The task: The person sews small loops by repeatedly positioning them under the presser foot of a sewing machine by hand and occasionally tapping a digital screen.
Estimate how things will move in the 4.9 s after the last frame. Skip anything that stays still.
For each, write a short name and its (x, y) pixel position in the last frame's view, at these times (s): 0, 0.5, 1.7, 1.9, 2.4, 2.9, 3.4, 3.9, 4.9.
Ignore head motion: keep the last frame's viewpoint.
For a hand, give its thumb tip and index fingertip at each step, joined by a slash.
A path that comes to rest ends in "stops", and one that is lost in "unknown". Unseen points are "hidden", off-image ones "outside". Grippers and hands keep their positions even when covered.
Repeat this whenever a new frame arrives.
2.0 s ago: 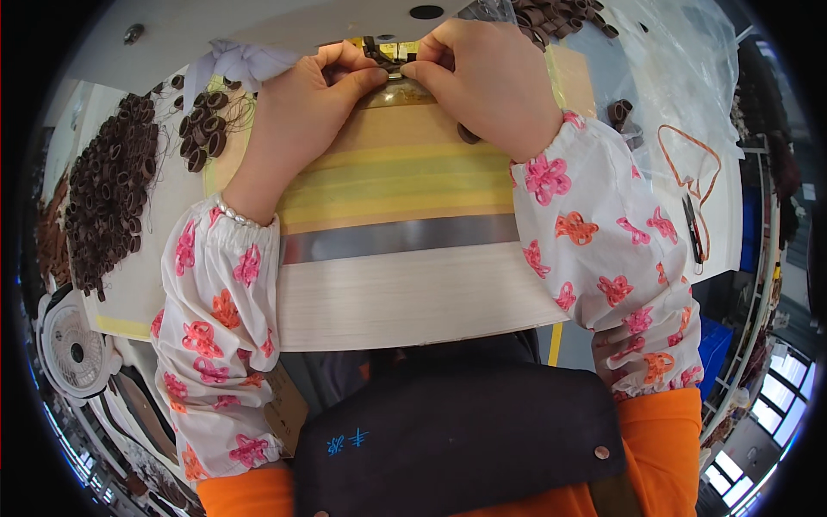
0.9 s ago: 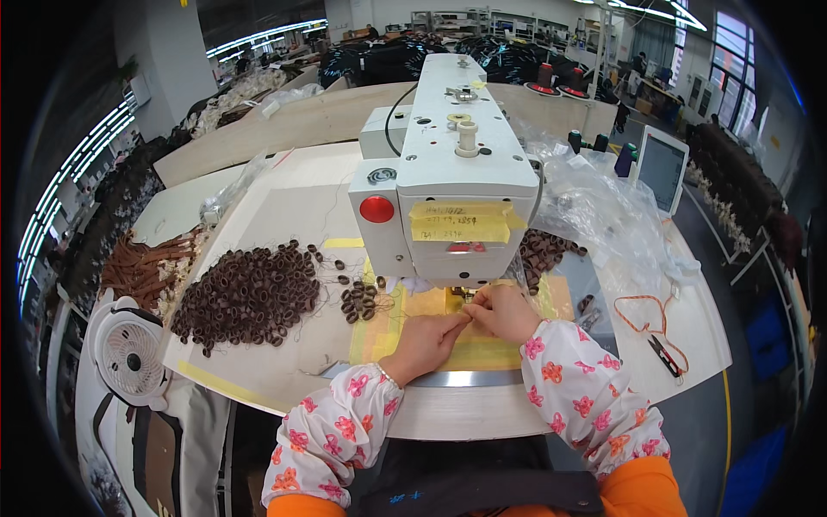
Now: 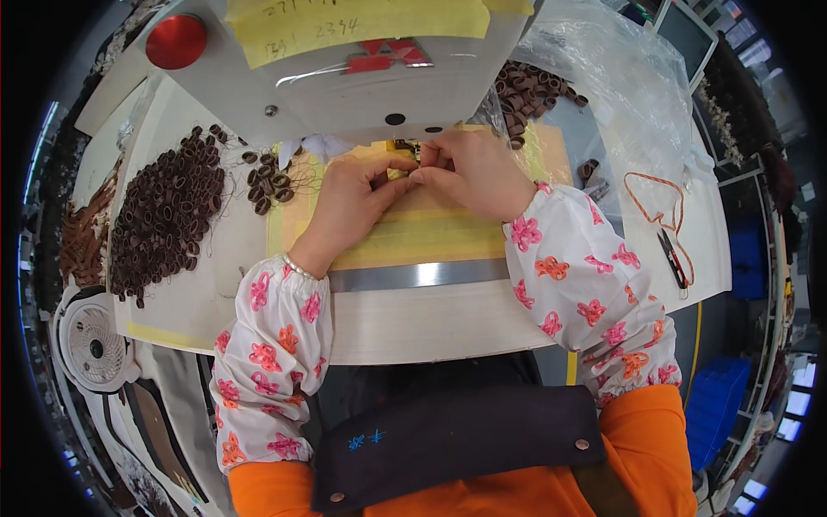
small brown loop: (413, 174) (423, 159) (420, 155) (423, 154) (419, 158) (321, 186) (322, 178) stops
small brown loop: hidden hidden hidden hidden (468, 200) (468, 200) (464, 196) (437, 187) (394, 188)
left hand: (404, 183)/(411, 163) (413, 161)/(402, 163) (408, 155)/(398, 162) (411, 155)/(402, 160) (394, 197)/(414, 179) (293, 203)/(299, 199) (392, 162)/(389, 138) (404, 173)/(400, 167) (408, 196)/(403, 189)
right hand: (421, 175)/(435, 165) (435, 157)/(445, 149) (434, 153)/(446, 149) (438, 150)/(449, 147) (480, 148)/(491, 141) (503, 148)/(507, 137) (468, 197)/(472, 185) (444, 191)/(442, 178) (415, 207)/(410, 190)

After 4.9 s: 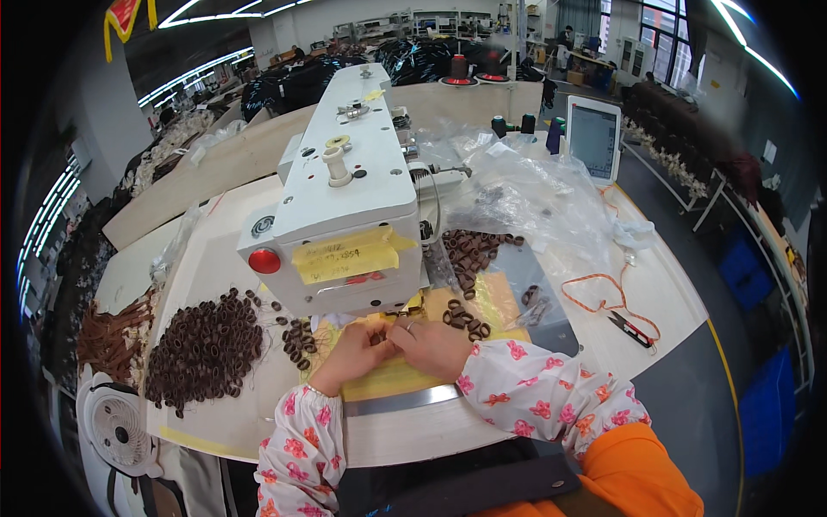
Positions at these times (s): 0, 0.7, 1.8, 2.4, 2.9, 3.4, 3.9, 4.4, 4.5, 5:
small brown loop: (386, 335) (405, 315) (404, 311) (406, 307) (410, 317) (422, 364) (401, 326) (405, 313) stops
left hand: (399, 340)/(395, 336) (401, 320)/(394, 314) (397, 313)/(385, 316) (398, 308)/(390, 308) (406, 345)/(409, 337) (416, 333)/(415, 332) (399, 333)/(399, 322) (402, 315)/(392, 318) stops
right hand: (404, 347)/(398, 335) (415, 314)/(415, 306) (413, 306)/(418, 304) (415, 303)/(421, 298) (417, 322)/(426, 313) (422, 369)/(422, 362) (407, 327)/(416, 316) (413, 312)/(416, 304) stops

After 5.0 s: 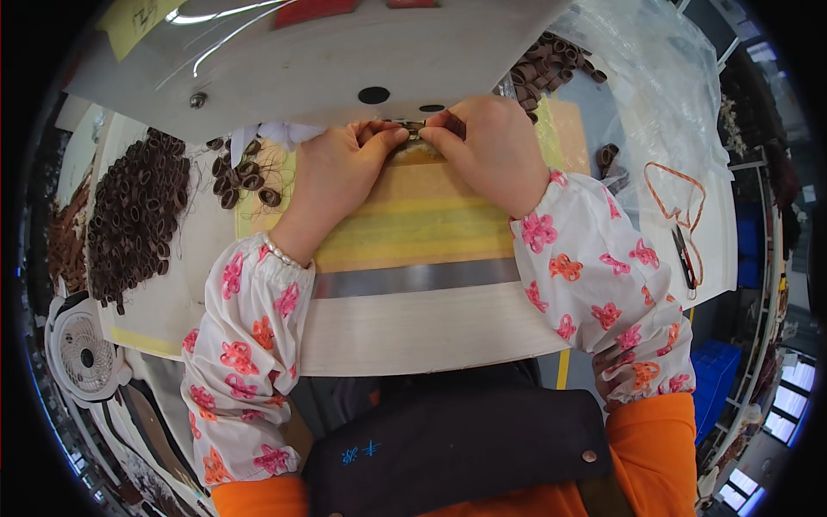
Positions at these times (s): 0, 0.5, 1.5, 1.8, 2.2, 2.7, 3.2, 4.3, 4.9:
small brown loop: (413, 132) (404, 133) (386, 164) (305, 173) (249, 223) stops
small brown loop: hidden hidden (469, 157) (463, 155) (431, 138) (421, 152) hidden (418, 130) (410, 129)
left hand: (405, 132)/(386, 138) (392, 132)/(379, 142) (387, 171)/(362, 185) (289, 166)/(279, 179) (384, 140)/(375, 112) (407, 158)/(389, 153) (406, 173)/(394, 165) (405, 136)/(391, 130) (401, 129)/(387, 128)
right hand: (432, 130)/(446, 126) (422, 129)/(438, 126) (502, 132)/(509, 117) (474, 161)/(468, 151) (442, 144)/(429, 127) (426, 162)/(424, 144) (427, 172)/(421, 162) (431, 126)/(437, 120) (427, 126)/(431, 117)

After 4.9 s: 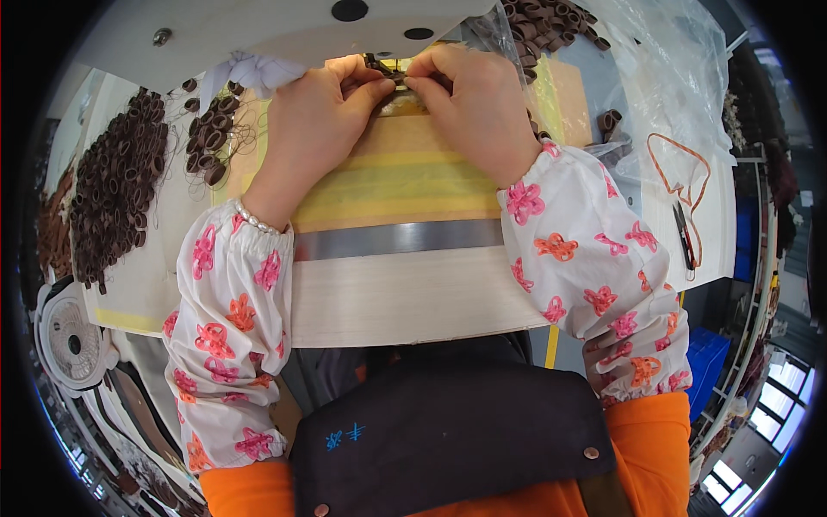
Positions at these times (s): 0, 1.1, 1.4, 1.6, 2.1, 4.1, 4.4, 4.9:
small brown loop: (399, 83) hidden hidden (409, 111) (406, 86) hidden (417, 177) (399, 100)
left hand: (389, 82)/(375, 83) (392, 135)/(392, 127) (382, 129)/(382, 129) (395, 118)/(386, 121) (395, 88)/(381, 87) (412, 124)/(412, 122) (412, 116)/(399, 128) (391, 106)/(383, 93)
right hand: (417, 79)/(421, 70) (401, 150)/(394, 130) (396, 145)/(390, 125) (407, 118)/(413, 100) (423, 84)/(424, 75) (431, 111)/(434, 107) (420, 179)/(416, 165) (413, 99)/(429, 91)

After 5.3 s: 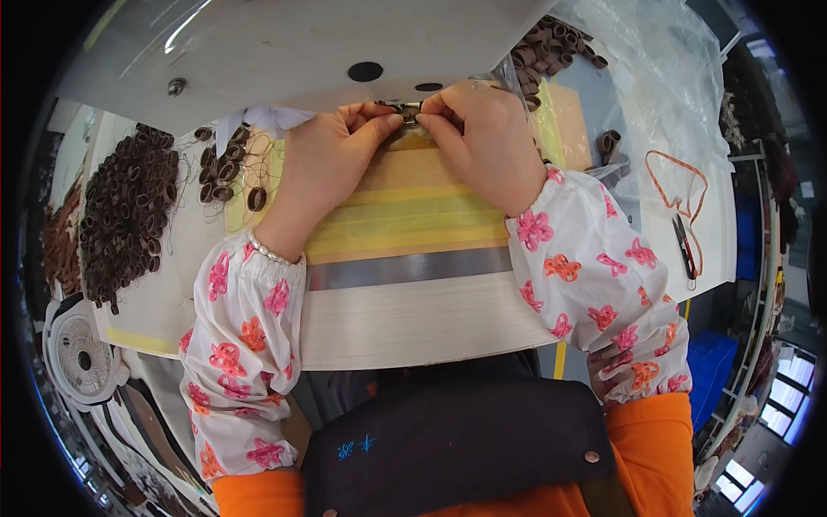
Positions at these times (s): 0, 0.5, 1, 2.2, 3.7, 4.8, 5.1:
small brown loop: (410, 116) (411, 117) (407, 117) (294, 167) (276, 158) stops
small brown loop: hidden hidden hidden (496, 121) (437, 155) (412, 113) (414, 113)
left hand: (398, 118)/(383, 123) (400, 115)/(380, 123) (392, 113)/(374, 120) (279, 155)/(268, 162) (436, 170)/(406, 160) (402, 113)/(384, 117) (402, 113)/(385, 112)
right hand: (427, 117)/(437, 111) (431, 114)/(445, 111) (425, 115)/(438, 112) (501, 118)/(508, 108) (441, 168)/(440, 153) (429, 112)/(433, 106) (429, 112)/(435, 103)

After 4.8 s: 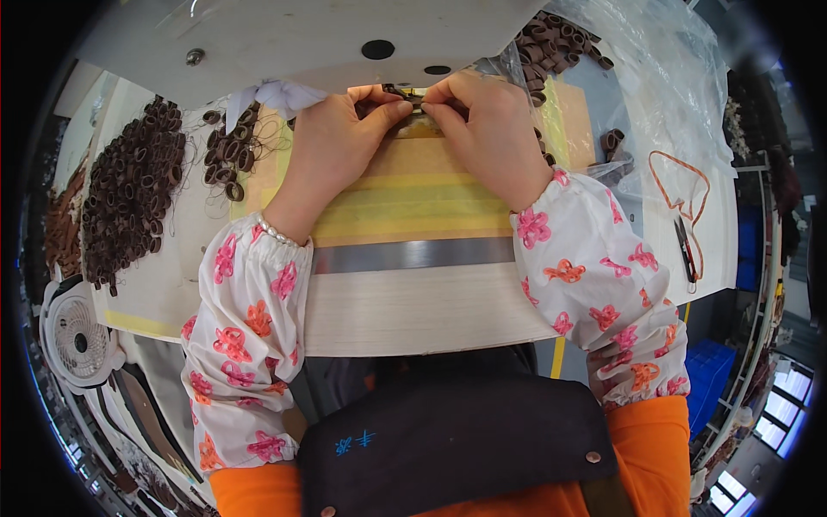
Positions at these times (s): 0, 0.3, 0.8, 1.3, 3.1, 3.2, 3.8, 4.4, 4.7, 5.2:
small brown loop: (416, 105) (418, 105) (419, 107) (430, 103) (413, 113) (413, 111) (417, 106) (414, 105) (404, 104) (298, 137)
left hand: (406, 104)/(388, 108) (406, 104)/(389, 103) (405, 106)/(390, 107) (419, 104)/(402, 100) (402, 115)/(391, 119) (402, 113)/(390, 119) (410, 105)/(386, 114) (402, 104)/(391, 110) (396, 98)/(378, 100) (278, 140)/(262, 158)
right hand: (432, 104)/(436, 98) (432, 104)/(438, 96) (434, 106)/(453, 104) (446, 103)/(463, 103) (429, 112)/(436, 103) (429, 109)/(436, 101) (433, 104)/(447, 96) (445, 92)/(454, 95) (448, 83)/(458, 75) (512, 151)/(524, 143)

